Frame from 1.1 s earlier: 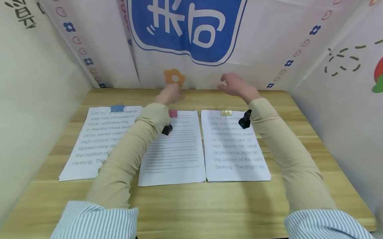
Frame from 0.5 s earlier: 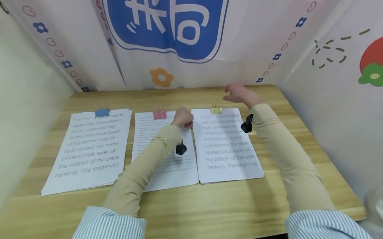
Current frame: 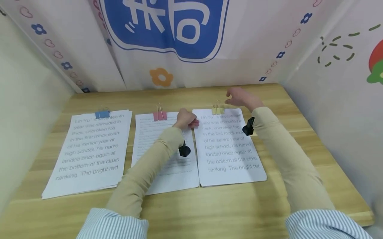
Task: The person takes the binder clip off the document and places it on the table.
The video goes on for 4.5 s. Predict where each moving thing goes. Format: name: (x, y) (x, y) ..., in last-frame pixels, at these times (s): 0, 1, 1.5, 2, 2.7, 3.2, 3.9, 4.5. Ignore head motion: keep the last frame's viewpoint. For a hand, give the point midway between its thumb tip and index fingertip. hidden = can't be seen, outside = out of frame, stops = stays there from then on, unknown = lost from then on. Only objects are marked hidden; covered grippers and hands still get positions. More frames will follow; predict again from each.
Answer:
yellow binder clip: (218, 110) (218, 110) (219, 108) (220, 108) (224, 99) (234, 101) (253, 104) (264, 109)
right hand: (221, 99) (214, 99) (213, 102) (214, 101) (220, 92) (229, 92) (248, 96) (258, 102)

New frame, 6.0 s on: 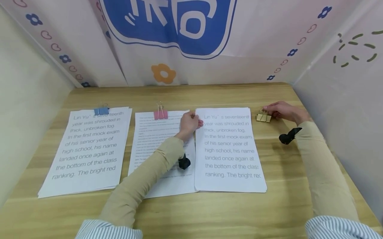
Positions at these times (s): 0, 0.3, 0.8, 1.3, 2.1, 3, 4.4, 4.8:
left hand: (192, 115) (192, 115) (192, 115) (193, 116) (162, 103) (125, 119) (129, 121) (129, 121)

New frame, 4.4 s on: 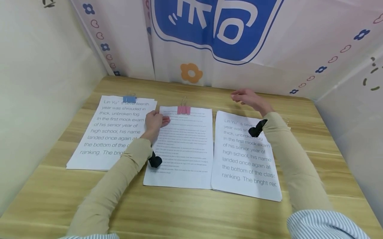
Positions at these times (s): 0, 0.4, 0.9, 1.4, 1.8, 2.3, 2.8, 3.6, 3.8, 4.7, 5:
right hand: (226, 96) (217, 95) (207, 96) (198, 97) (192, 98) (187, 98) (182, 99) (178, 99) stops

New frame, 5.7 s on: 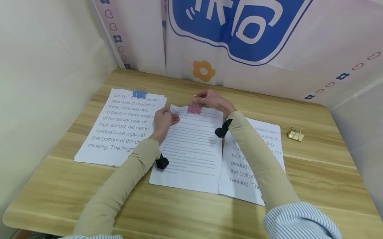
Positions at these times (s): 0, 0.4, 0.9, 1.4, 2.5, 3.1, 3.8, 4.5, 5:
pink binder clip: (194, 109) (196, 107) (198, 101) (204, 100) (240, 104) (257, 109) (276, 112) (303, 118) (324, 130)
right hand: (189, 99) (190, 96) (194, 91) (199, 90) (235, 93) (251, 97) (271, 100) (298, 105) (318, 118)

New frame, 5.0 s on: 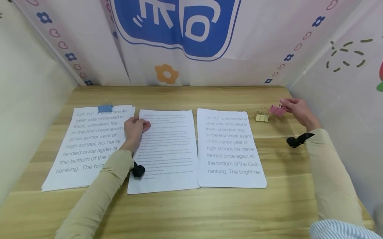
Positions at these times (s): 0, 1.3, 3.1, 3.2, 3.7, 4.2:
pink binder clip: (277, 111) (276, 119) (274, 121) stops
left hand: (138, 118) (138, 118) (64, 127) (64, 128) (64, 132) unknown
right hand: (274, 101) (272, 108) (253, 86) (245, 84) (204, 84) unknown

